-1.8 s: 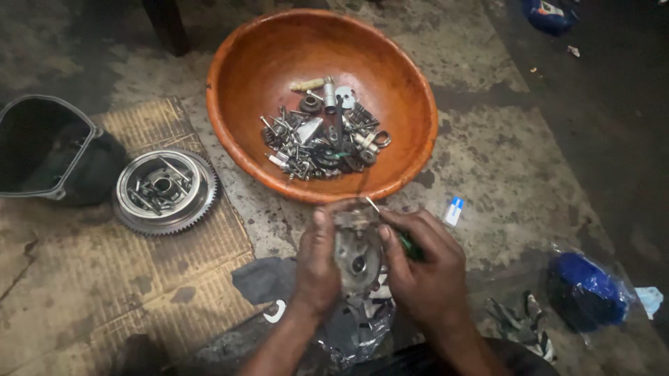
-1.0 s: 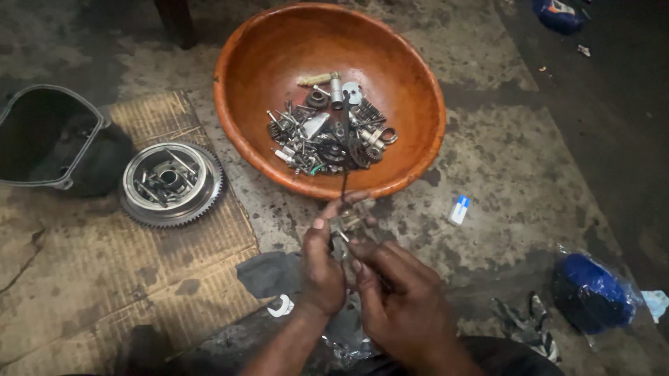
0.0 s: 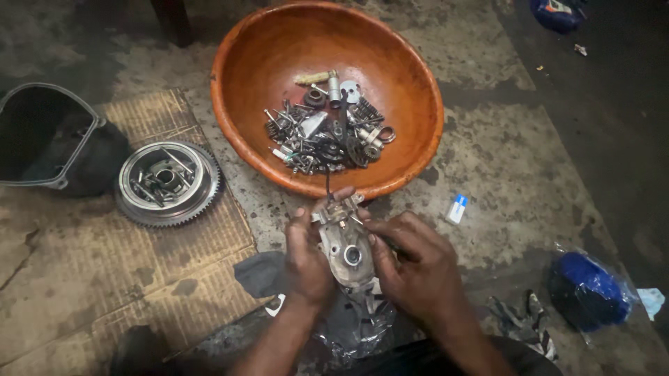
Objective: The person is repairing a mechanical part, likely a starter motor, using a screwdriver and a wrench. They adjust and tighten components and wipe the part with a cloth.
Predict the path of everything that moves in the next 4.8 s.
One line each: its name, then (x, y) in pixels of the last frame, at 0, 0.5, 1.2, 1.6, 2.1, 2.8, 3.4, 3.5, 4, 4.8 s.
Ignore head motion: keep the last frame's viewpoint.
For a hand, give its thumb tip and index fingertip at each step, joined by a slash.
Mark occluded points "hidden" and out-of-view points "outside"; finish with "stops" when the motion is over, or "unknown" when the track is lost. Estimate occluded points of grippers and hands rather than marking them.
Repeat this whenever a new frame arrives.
grey metal housing with wire: (346, 242) (344, 242) (344, 245) (344, 245) (345, 247) (351, 242) (339, 237) (337, 236) (326, 231) (356, 260)
green-handled screwdriver: (380, 237) (384, 260) (384, 243) (378, 251) (384, 245) hidden hidden hidden (401, 240) (408, 218)
left hand: (300, 210)/(349, 191) (302, 206)/(351, 197) (308, 201)/(331, 194) (301, 204)/(333, 190) (306, 203)/(338, 192) (327, 202)/(363, 212) (353, 203)/(331, 174) (357, 205)/(333, 172) (263, 187)/(328, 178) (296, 194)/(371, 210)
right hand: (376, 237)/(369, 223) (367, 253)/(360, 245) (374, 247)/(364, 236) (365, 248)/(359, 240) (371, 242)/(366, 230) (377, 250)/(364, 237) (385, 255)/(386, 252) (385, 251)/(379, 242) (388, 248)/(383, 230) (403, 226)/(426, 185)

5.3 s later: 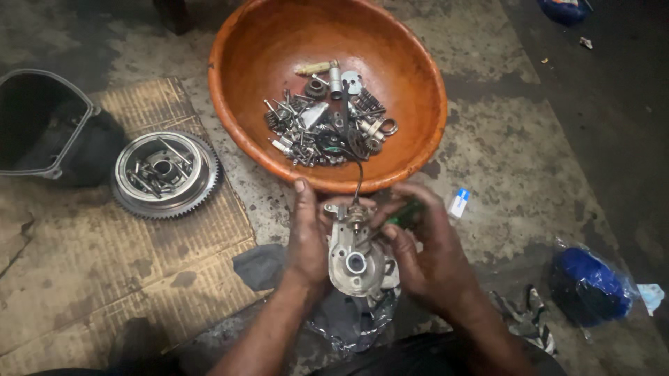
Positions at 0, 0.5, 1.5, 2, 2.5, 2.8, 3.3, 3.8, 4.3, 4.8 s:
green-handled screwdriver: (391, 221) (395, 222) (390, 224) (398, 225) (392, 225) (389, 230) (395, 225) (402, 228) (394, 232) (403, 231)
left hand: (294, 185)/(364, 204) (296, 179)/(371, 209) (290, 182)/(355, 191) (301, 184)/(363, 198) (294, 189)/(358, 195) (294, 185)/(356, 197) (298, 184)/(360, 196) (282, 193)/(342, 185) (293, 189)/(363, 204) (295, 192)/(365, 207)
right hand: (388, 231)/(395, 188) (391, 232)/(397, 202) (389, 232)/(407, 213) (394, 230)/(415, 210) (383, 227)/(395, 207) (381, 233)/(393, 215) (387, 226)/(408, 210) (396, 232)/(417, 221) (386, 237)/(400, 220) (382, 236)/(405, 214)

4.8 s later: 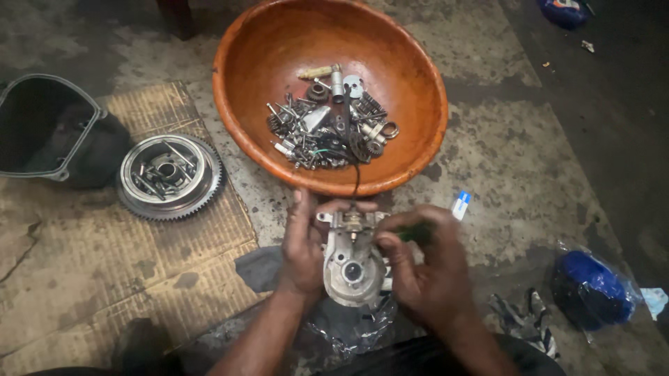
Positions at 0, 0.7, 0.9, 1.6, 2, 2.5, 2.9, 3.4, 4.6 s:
grey metal housing with wire: (352, 259) (352, 256) (351, 254) (346, 241) (364, 249) (362, 246) (345, 209) (323, 204) (359, 256)
green-handled screwdriver: (402, 233) (403, 223) (390, 232) (393, 237) (401, 231) (408, 227) (425, 216) (452, 204) (395, 235)
left hand: (296, 194)/(365, 209) (294, 191)/(364, 204) (299, 193)/(365, 203) (283, 198)/(347, 193) (318, 206)/(365, 201) (301, 198)/(352, 196) (328, 201)/(348, 215) (338, 192)/(315, 178) (296, 192)/(366, 198)
right hand: (382, 237)/(404, 215) (384, 226)/(402, 211) (378, 233)/(396, 218) (379, 234)/(401, 224) (390, 228)/(412, 217) (399, 225)/(424, 222) (403, 217)/(421, 205) (444, 197)/(461, 186) (381, 236)/(406, 223)

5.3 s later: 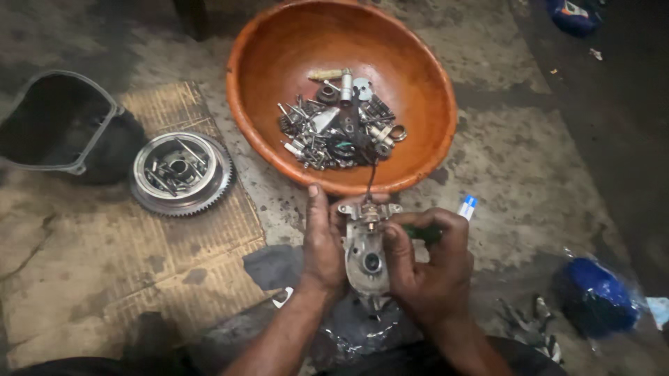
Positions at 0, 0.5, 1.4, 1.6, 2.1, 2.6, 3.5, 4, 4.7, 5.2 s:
grey metal housing with wire: (369, 252) (368, 250) (368, 249) (364, 248) (357, 237) (347, 231) (337, 225) (314, 207) (352, 218) (342, 215)
green-handled screwdriver: (409, 230) (408, 232) (409, 230) (400, 239) (386, 259) (373, 262) (374, 252) (423, 211) (414, 227) (426, 215)
left hand: (309, 184)/(376, 191) (309, 185)/(376, 192) (309, 188)/(371, 193) (304, 185)/(371, 194) (296, 182)/(352, 180) (278, 183)/(327, 170) (270, 174)/(331, 176) (228, 172)/(304, 156) (308, 182)/(350, 162) (291, 174)/(349, 156)
right hand: (392, 230)/(418, 218) (389, 232)/(418, 225) (393, 229)/(417, 220) (386, 238)/(405, 229) (366, 254)/(390, 245) (355, 263)/(383, 259) (359, 251)/(384, 248) (414, 222)/(414, 197) (401, 231)/(421, 197) (416, 218)/(440, 200)

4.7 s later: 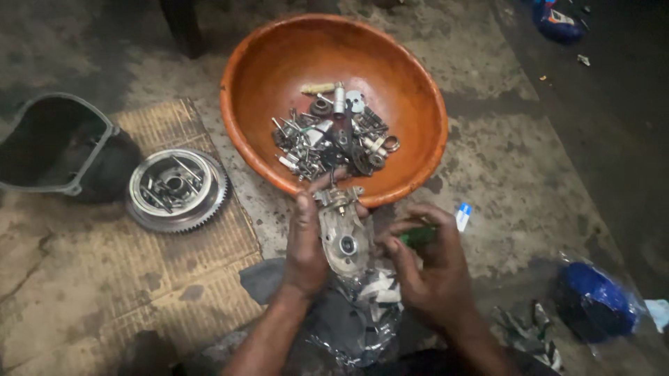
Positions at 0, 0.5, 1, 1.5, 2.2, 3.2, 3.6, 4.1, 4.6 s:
grey metal housing with wire: (344, 232) (334, 229) (340, 211) (327, 220) (331, 223) (334, 226) (334, 223) stops
green-handled screwdriver: (406, 238) (416, 227) (430, 225) (375, 253) (363, 268) (363, 262) (355, 274) (357, 264) (371, 246)
left hand: (299, 197)/(341, 176) (283, 191)/(340, 171) (324, 204)/(339, 183) (287, 179)/(339, 190) (308, 198)/(338, 202) (314, 189)/(349, 203) (314, 197)/(342, 201) (307, 189)/(339, 190) (303, 205)/(334, 191)
right hand: (393, 243)/(411, 209) (406, 229)/(429, 211) (429, 220)/(435, 213) (364, 252)/(360, 237) (350, 267)/(340, 252) (350, 262)/(340, 252) (337, 270)/(330, 260) (348, 258)/(342, 245) (361, 242)/(352, 229)

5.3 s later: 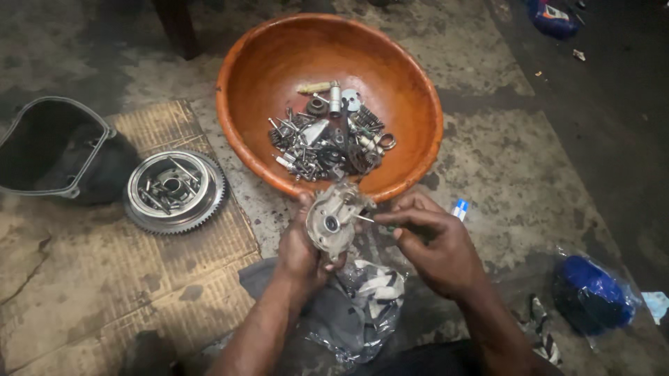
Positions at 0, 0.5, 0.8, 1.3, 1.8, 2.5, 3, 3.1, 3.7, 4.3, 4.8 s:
grey metal housing with wire: (336, 219) (347, 223) (326, 209) (339, 205) (326, 215) (305, 206) (345, 212) (338, 222) (336, 219) (366, 240) (314, 215)
green-handled screwdriver: (392, 225) (383, 225) (383, 228) (425, 192) (370, 254) hidden hidden hidden hidden hidden hidden
dark grey cloth: (326, 305) (326, 305) (326, 305) (326, 305) (326, 305) (326, 305) (379, 222) (367, 223) (395, 245) (358, 294) (333, 281)
left hand: (299, 193)/(349, 197) (337, 211)/(350, 208) (309, 190)/(322, 181) (346, 226)/(338, 196) (300, 184)/(326, 201) (271, 186)/(287, 167) (337, 204)/(347, 199) (322, 191)/(334, 187) (321, 187)/(336, 181) (388, 235)/(374, 195) (250, 181)/(308, 176)
right hand: (397, 233)/(377, 218) (389, 228)/(383, 218) (401, 227)/(384, 225) (433, 199)/(423, 182) (354, 252)/(354, 243) (359, 297)/(357, 261) (366, 248)/(364, 229) (352, 269)/(352, 238) (418, 221)/(406, 219) (369, 271)/(354, 253) (355, 263)/(352, 249)

